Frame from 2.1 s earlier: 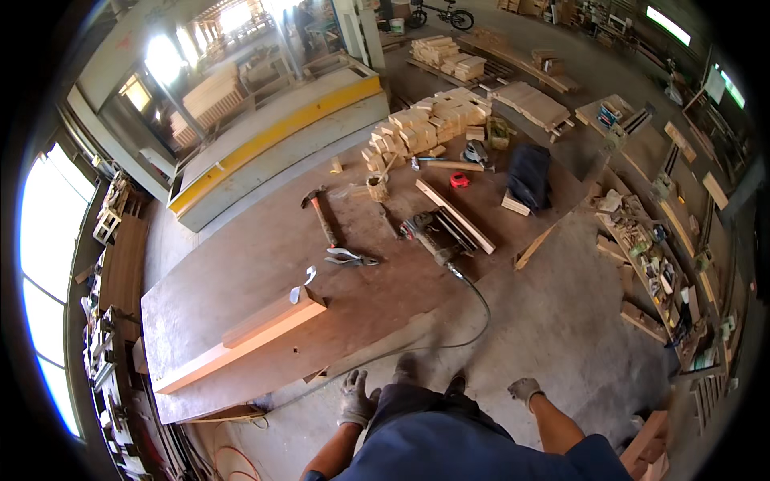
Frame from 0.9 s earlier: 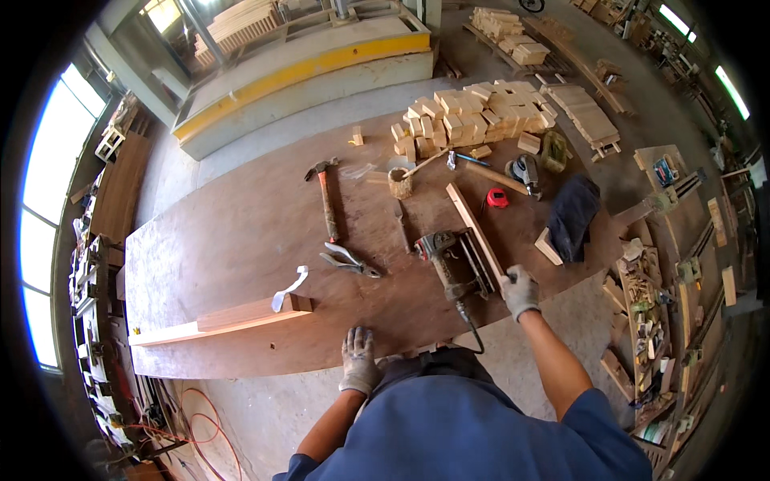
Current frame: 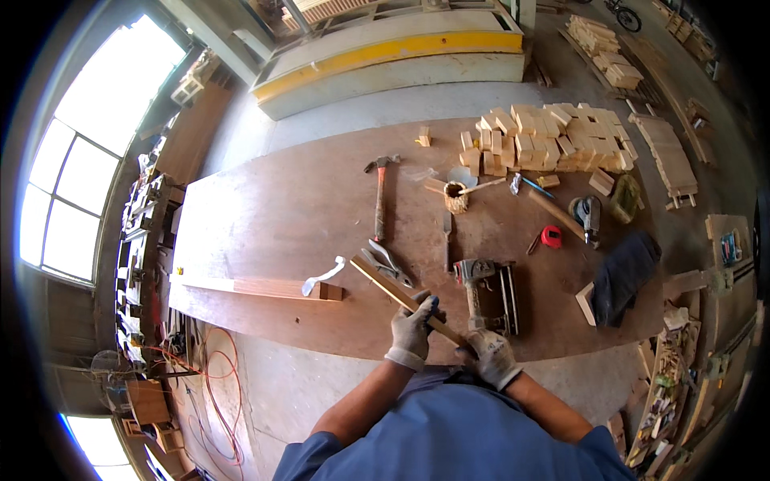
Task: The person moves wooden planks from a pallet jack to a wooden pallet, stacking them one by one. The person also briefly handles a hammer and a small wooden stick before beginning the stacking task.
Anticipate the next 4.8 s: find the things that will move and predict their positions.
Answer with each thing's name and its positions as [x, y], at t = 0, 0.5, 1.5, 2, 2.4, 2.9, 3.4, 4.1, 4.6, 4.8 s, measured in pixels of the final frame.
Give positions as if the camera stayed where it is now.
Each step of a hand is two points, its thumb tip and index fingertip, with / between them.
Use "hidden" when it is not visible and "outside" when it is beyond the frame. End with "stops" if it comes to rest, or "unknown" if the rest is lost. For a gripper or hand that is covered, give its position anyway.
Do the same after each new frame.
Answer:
small light wooden stick: [407, 301] [359, 302] [469, 431] [519, 478] [569, 477] [592, 467] outside outside outside outside
left hand: [431, 300]/[429, 294] [375, 315]/[371, 304] [456, 427]/[471, 415] [504, 472]/[519, 461] [553, 469]/[560, 462] [573, 465]/[579, 455] [579, 480]/[587, 468] outside outside/[622, 473] [623, 478]/[628, 469]
right hand: [463, 352]/[467, 341] [490, 337]/[496, 352] [472, 452]/[474, 449] outside outside/[523, 480] [540, 475]/[537, 474] outside outside outside [600, 477]/[594, 474]

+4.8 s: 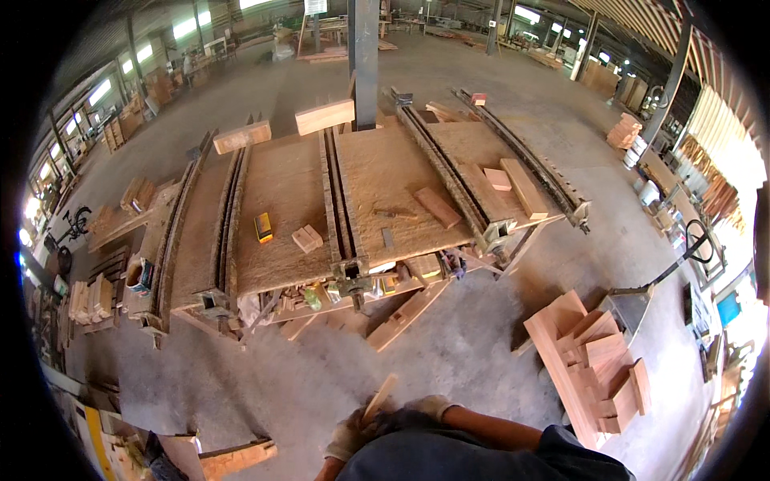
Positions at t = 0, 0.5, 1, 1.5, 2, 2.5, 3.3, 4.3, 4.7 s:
small light wooden stick: [369, 412] [362, 396] [402, 409] [435, 452] outside outside outside outside outside
left hand: [376, 423]/[368, 409] [375, 406]/[368, 398] [410, 407]/[399, 406] [428, 441]/[423, 442] outside outside outside outside outside
right hand: [406, 412]/[410, 409] [410, 392]/[413, 391] [426, 360]/[426, 357] [418, 389]/[415, 383] [419, 472]/[414, 464] outside outside outside outside

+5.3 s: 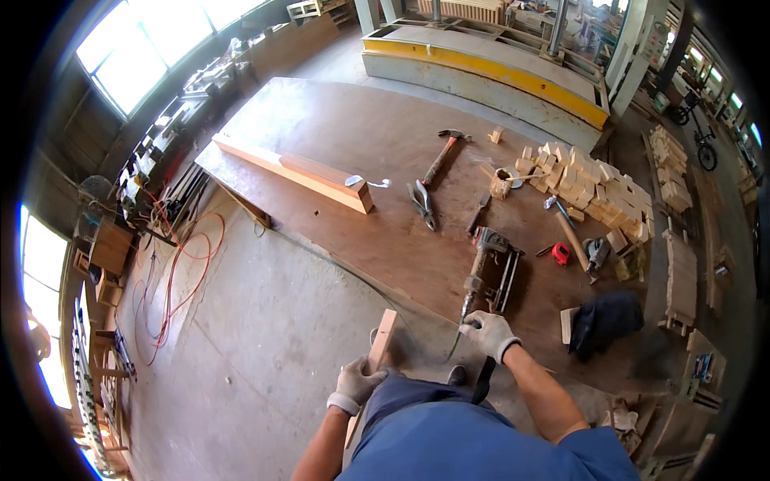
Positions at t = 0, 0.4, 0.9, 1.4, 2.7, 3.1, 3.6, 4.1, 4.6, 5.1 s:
small light wooden stick: [372, 367] [347, 315] [343, 308] [337, 307] [359, 317] [446, 407] [506, 453] [557, 424] [635, 422] [635, 422]
claw hammer with orange handle: [442, 156] [442, 156] [442, 156] [437, 158] [430, 387] [441, 478] outside outside outside outside
left hand: [385, 374]/[374, 367] [351, 322]/[346, 305] [346, 317]/[338, 302] [340, 323]/[332, 305] [362, 294]/[381, 325] [465, 419]/[462, 415] [493, 464]/[493, 460] [548, 431]/[546, 430] [614, 432]/[620, 418] [470, 395]/[467, 386]
right hand: [464, 328]/[468, 323] [428, 300]/[435, 296] [419, 229]/[430, 227] [408, 192]/[420, 181] [414, 392]/[421, 398] [428, 470]/[430, 471] outside outside outside outside

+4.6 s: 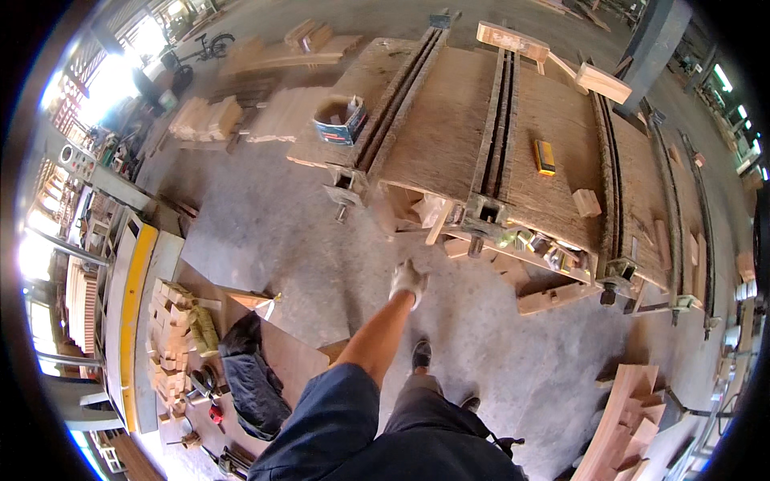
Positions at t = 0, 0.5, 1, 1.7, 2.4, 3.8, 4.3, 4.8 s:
claw hammer with orange handle: [528, 434] [529, 405] [542, 383] outside outside outside stops
left hand: [428, 274]/[410, 261] [378, 437]/[372, 435] [440, 464]/[440, 463] outside outside outside outside outside
right hand: [505, 446]/[505, 450] [522, 407]/[523, 413] [534, 385]/[541, 382] outside/[430, 480] outside outside outside outside

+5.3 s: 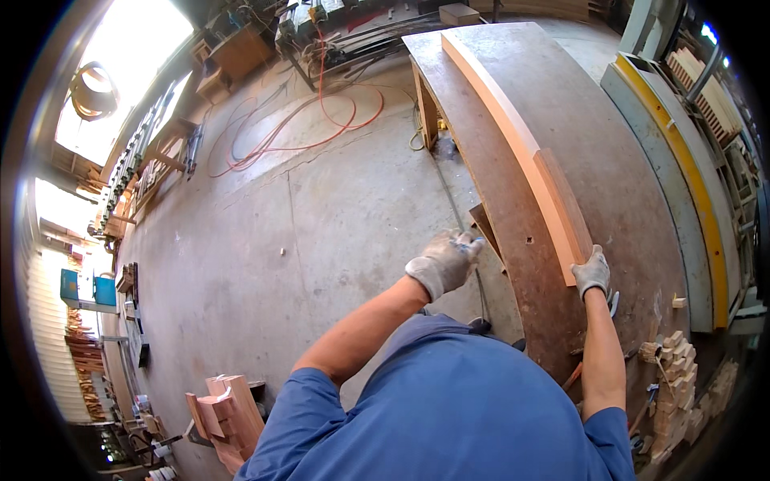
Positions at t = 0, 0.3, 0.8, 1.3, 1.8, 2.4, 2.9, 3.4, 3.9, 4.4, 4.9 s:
left hand: [476, 261]/[477, 247] [492, 272]/[493, 266] [502, 279]/[499, 273] [507, 280]/[506, 271] [509, 280]/[508, 269] [492, 281]/[498, 272] [396, 320]/[392, 315] [394, 344]/[388, 343] [386, 361]/[382, 360] [388, 380]/[385, 379] [403, 393]/[400, 392]
right hand: [575, 266]/[594, 250] [519, 265]/[532, 238] [491, 268]/[500, 266] [496, 272]/[504, 272] [499, 272]/[508, 273] [448, 292]/[454, 285] [556, 271]/[573, 255] [572, 263]/[591, 245] [578, 266]/[598, 247] [560, 223]/[579, 207] [556, 210]/[572, 197]

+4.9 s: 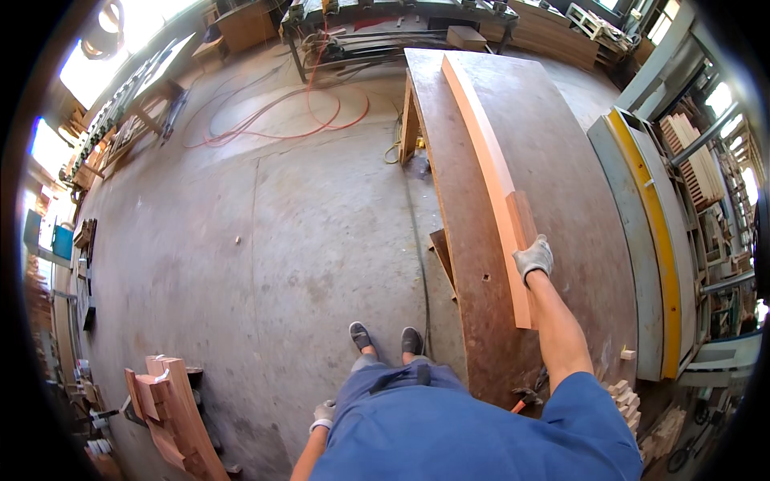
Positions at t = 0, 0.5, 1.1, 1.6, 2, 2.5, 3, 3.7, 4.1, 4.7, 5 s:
left hand: [339, 404]/[336, 402] [345, 418]/[342, 416] [342, 427]/[340, 424] [346, 419]/[345, 418] [356, 426]/[356, 425] [363, 427]/[364, 427] [376, 422]/[379, 421] [368, 417]/[373, 417] [323, 413]/[330, 414] [302, 414]/[309, 416] [273, 398]/[281, 399]
right hand: [519, 252]/[539, 242] [516, 251]/[537, 239] [526, 277]/[548, 263] [520, 259]/[543, 240] [401, 272]/[422, 244] [362, 291]/[373, 266] [351, 295]/[359, 275] [324, 315]/[331, 304] [272, 336]/[278, 328] [233, 335]/[237, 331] [246, 278]/[249, 275]

